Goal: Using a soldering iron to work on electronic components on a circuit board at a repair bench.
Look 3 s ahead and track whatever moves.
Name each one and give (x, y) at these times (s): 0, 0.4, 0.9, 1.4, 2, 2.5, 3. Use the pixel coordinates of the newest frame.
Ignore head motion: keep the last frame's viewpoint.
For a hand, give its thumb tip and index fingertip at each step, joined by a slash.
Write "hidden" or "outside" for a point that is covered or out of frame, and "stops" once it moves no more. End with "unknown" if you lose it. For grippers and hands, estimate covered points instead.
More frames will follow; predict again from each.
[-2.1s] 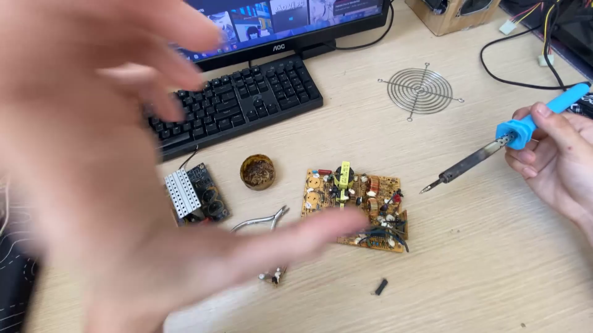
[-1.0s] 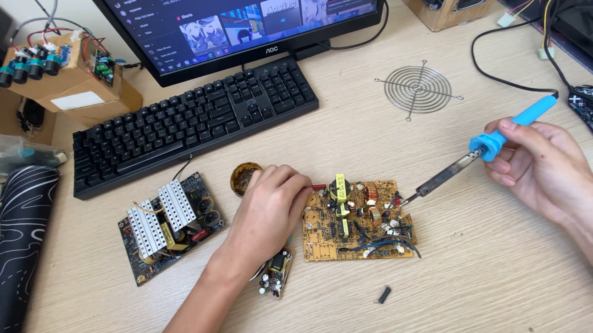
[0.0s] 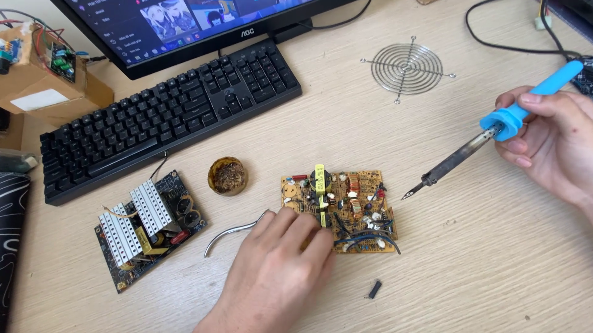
large orange and green circuit board: (338, 212) (340, 211) (343, 213) (356, 226) (356, 226) (359, 226) (362, 234)
left hand: (330, 244)/(320, 250) (360, 250)/(353, 245) (351, 253)/(339, 190) (350, 247)/(341, 211) (349, 249)/(347, 218) (356, 241)/(352, 194) (374, 241)/(355, 191)

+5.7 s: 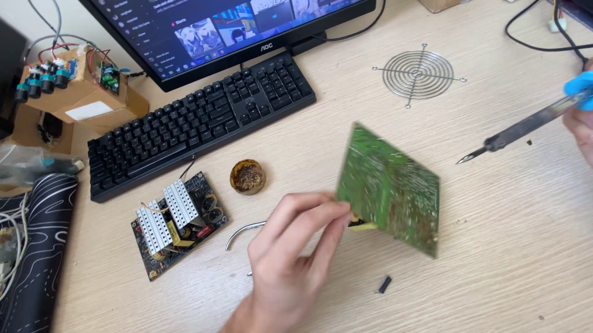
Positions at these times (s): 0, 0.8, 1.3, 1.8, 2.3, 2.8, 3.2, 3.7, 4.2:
blue-handled soldering iron: (561, 107) (463, 160) (474, 160) (471, 165) (461, 158) (471, 164) (473, 163) (491, 176) (503, 160)
large orange and green circuit board: (389, 190) (427, 197) (435, 212) (427, 209) (381, 183) (388, 182) (378, 176) stops
left hand: (347, 221)/(344, 205) (378, 241)/(364, 202) (381, 247)/(371, 208) (383, 258)/(359, 193) (364, 241)/(318, 175) (364, 232)/(322, 174) (357, 228)/(319, 173) (353, 230)/(317, 171) (310, 236)/(292, 193)
right hand: outside (479, 128)/(471, 139) (487, 123)/(482, 138) (480, 132)/(479, 145) (477, 130)/(470, 141) (492, 144)/(493, 147) (498, 144)/(501, 148) (515, 150)/(508, 157) (544, 145)/(525, 146)

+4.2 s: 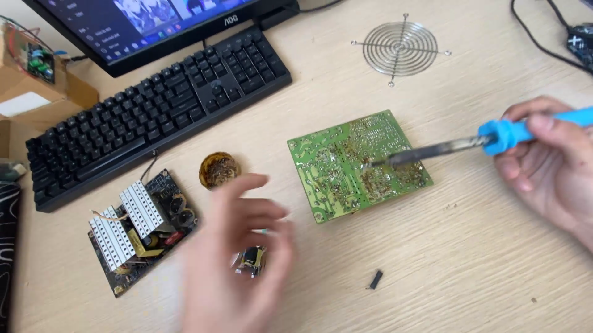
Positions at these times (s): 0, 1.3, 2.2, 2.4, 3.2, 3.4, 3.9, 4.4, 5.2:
blue-handled soldering iron: (489, 139) (471, 162) (464, 157) (465, 158) (467, 159) (467, 155) (438, 145) (447, 140) (438, 138)
large orange and green circuit board: (359, 166) (361, 165) (360, 166) (359, 166) (367, 170) (376, 181) (399, 208) (394, 193) (382, 183)
left hand: (289, 236)/(265, 189) (345, 223)/(338, 188) (349, 222)/(317, 168) (349, 224)/(310, 160) (346, 228)/(300, 159) (348, 236)/(308, 159) (352, 246)/(339, 181) (351, 235)/(335, 205) (349, 236)/(326, 213)
right hand: (532, 122)/(512, 123) (504, 140)/(486, 145) (495, 133)/(477, 140) (496, 132)/(476, 141) (499, 135)/(476, 140) (493, 126)/(475, 136) (451, 107)/(439, 125) (468, 99)/(451, 122) (458, 99)/(442, 118)

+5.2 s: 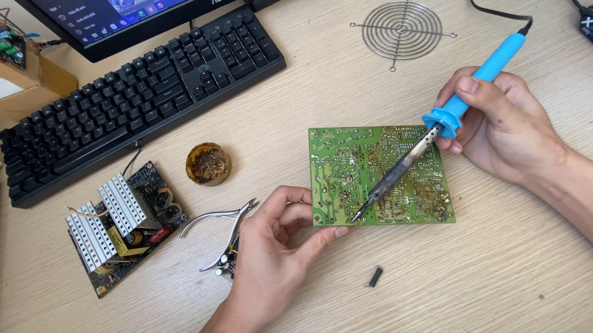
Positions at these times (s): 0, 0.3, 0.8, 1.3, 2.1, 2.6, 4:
left hand: (344, 233)/(319, 208) (344, 231)/(305, 161) (342, 232)/(307, 162) (340, 228)/(308, 162) (339, 229)/(310, 162) (339, 229)/(309, 162) (343, 233)/(313, 165)

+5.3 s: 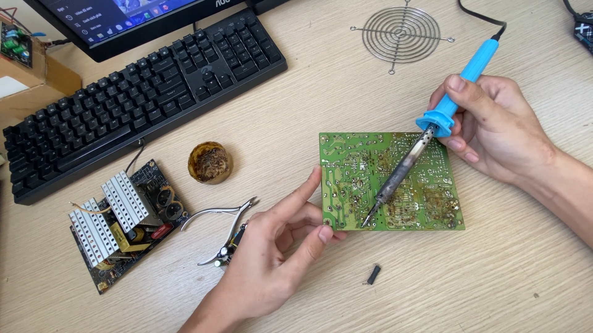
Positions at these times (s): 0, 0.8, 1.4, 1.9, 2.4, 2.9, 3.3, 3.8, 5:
blue-handled soldering iron: (431, 130) (429, 131) (425, 130) (430, 137) (431, 141) stops
large orange and green circuit board: (389, 181) (388, 182) (386, 181) (394, 193) (394, 200) (397, 201) (395, 199) (393, 198) (402, 205)
left hand: (329, 234)/(319, 169) (349, 241)/(316, 170) (350, 237)/(319, 141) (364, 256)/(318, 143) (371, 265)/(324, 147) (372, 266)/(323, 153) (354, 271)/(314, 179) (355, 260)/(317, 176) (353, 258)/(328, 153)
right hand: (451, 79)/(436, 111) (447, 80)/(434, 114) (444, 83)/(432, 114) (444, 88)/(430, 118) (441, 92)/(429, 121) stops

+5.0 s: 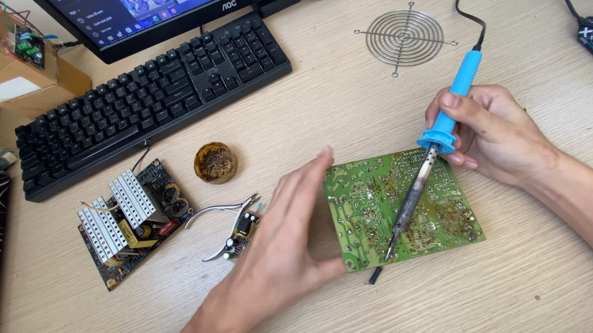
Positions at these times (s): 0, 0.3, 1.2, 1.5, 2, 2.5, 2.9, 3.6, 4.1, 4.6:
left hand: (354, 260)/(330, 156) (366, 272)/(312, 200) (362, 269)/(342, 220) (364, 268)/(341, 219) (377, 277)/(313, 153) (374, 264)/(331, 155) (366, 272)/(322, 156) (368, 277)/(327, 160) (367, 281)/(319, 165) (372, 283)/(327, 168)
right hand: (442, 99)/(430, 128) (441, 100)/(430, 127) (442, 98)/(429, 127) (442, 98)/(428, 126) (443, 97)/(430, 126) (443, 98)/(429, 126) (437, 98)/(428, 127) (441, 108)/(429, 123) (447, 115)/(433, 107) (438, 113)/(425, 99)

